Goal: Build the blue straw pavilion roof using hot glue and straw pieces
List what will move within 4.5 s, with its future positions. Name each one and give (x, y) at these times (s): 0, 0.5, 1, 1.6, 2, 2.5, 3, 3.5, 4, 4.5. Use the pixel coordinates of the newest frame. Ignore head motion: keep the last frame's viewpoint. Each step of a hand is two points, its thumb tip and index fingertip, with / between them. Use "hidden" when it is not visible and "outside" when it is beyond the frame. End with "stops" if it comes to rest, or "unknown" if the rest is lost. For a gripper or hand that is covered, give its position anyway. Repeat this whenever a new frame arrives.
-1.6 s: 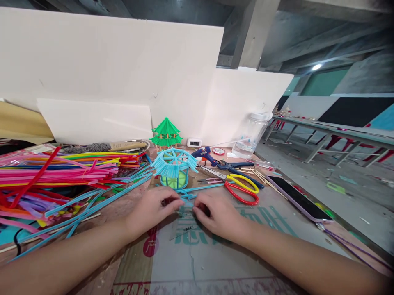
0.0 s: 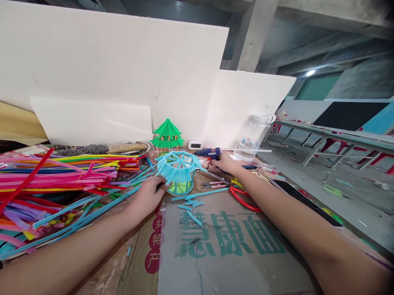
dark blue hot glue gun: (209, 153) (231, 154) (222, 167) (217, 168) (217, 168) (217, 168) (217, 168) (218, 170) (218, 171) (218, 173)
right hand: (210, 162)/(211, 160) (221, 162)/(216, 163) (216, 173)/(214, 176) (213, 174)/(219, 184) (213, 175)/(219, 181) (214, 175)/(206, 169) (213, 175)/(208, 173) (213, 177)/(209, 174) (213, 178)/(207, 171) (214, 182)/(209, 179)

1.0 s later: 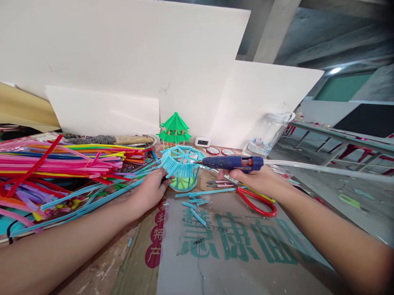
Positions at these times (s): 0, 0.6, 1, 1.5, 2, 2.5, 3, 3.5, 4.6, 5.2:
dark blue hot glue gun: (234, 164) (229, 165) (229, 165) (229, 165) (229, 165) (228, 167) (228, 168) (228, 171) (229, 164) (229, 164)
right hand: (225, 171)/(222, 174) (222, 172)/(228, 183) (222, 172)/(227, 180) (222, 173)/(214, 166) (222, 172)/(216, 170) (222, 175)/(216, 171) (221, 176)/(214, 168) (222, 180)/(216, 177) (220, 172)/(216, 169) (220, 172)/(217, 171)

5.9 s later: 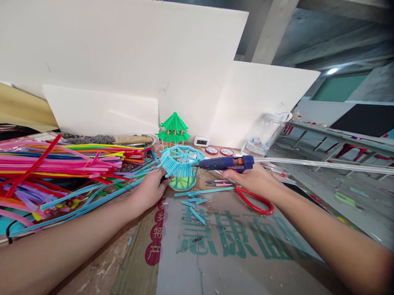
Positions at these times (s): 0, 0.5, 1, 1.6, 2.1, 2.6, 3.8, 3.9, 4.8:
dark blue hot glue gun: (227, 164) (231, 166) (221, 145) (214, 153) stops
short blue straw piece: (197, 216) (197, 216) (197, 216) (197, 216) (197, 215) (199, 168) (194, 169) stops
right hand: (219, 171)/(216, 170) (229, 173)/(230, 185) (219, 149)/(219, 151) (222, 159)/(223, 159) (199, 224)/(202, 218) (199, 182)/(199, 185) (194, 172)/(197, 183) (193, 173)/(197, 183) (196, 173)/(200, 176)

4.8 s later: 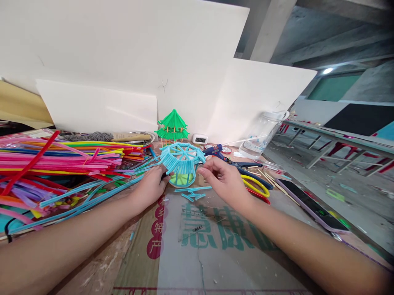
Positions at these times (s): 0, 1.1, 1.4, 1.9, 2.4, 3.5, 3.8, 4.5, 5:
right hand: (197, 170)/(200, 173) (191, 179)/(191, 159) (198, 171)/(200, 174) (195, 177)/(194, 159) (194, 177)/(193, 159) (193, 181)/(195, 165) (194, 178)/(194, 171) (194, 177)/(193, 174) (195, 176)/(192, 160)

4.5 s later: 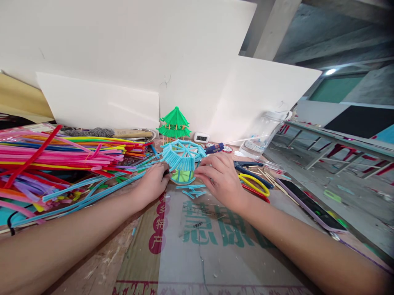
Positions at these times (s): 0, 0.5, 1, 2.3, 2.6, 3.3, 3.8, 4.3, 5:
right hand: (197, 175)/(196, 172) (197, 174)/(194, 158) (199, 175)/(196, 158) (198, 166)/(197, 160) (194, 181)/(193, 156) (193, 177)/(191, 158) (191, 179)/(190, 159) (193, 172)/(202, 184) (189, 172)/(194, 179)

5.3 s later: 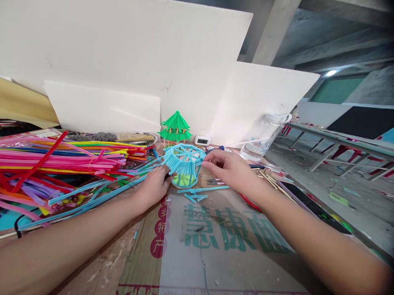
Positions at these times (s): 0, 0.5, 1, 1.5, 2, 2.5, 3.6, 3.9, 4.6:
right hand: (202, 165)/(203, 170) (199, 168)/(195, 164) (212, 159)/(217, 164) (218, 153)/(215, 153) (200, 170)/(199, 170) (199, 171)/(197, 171) (195, 182)/(192, 162) stops

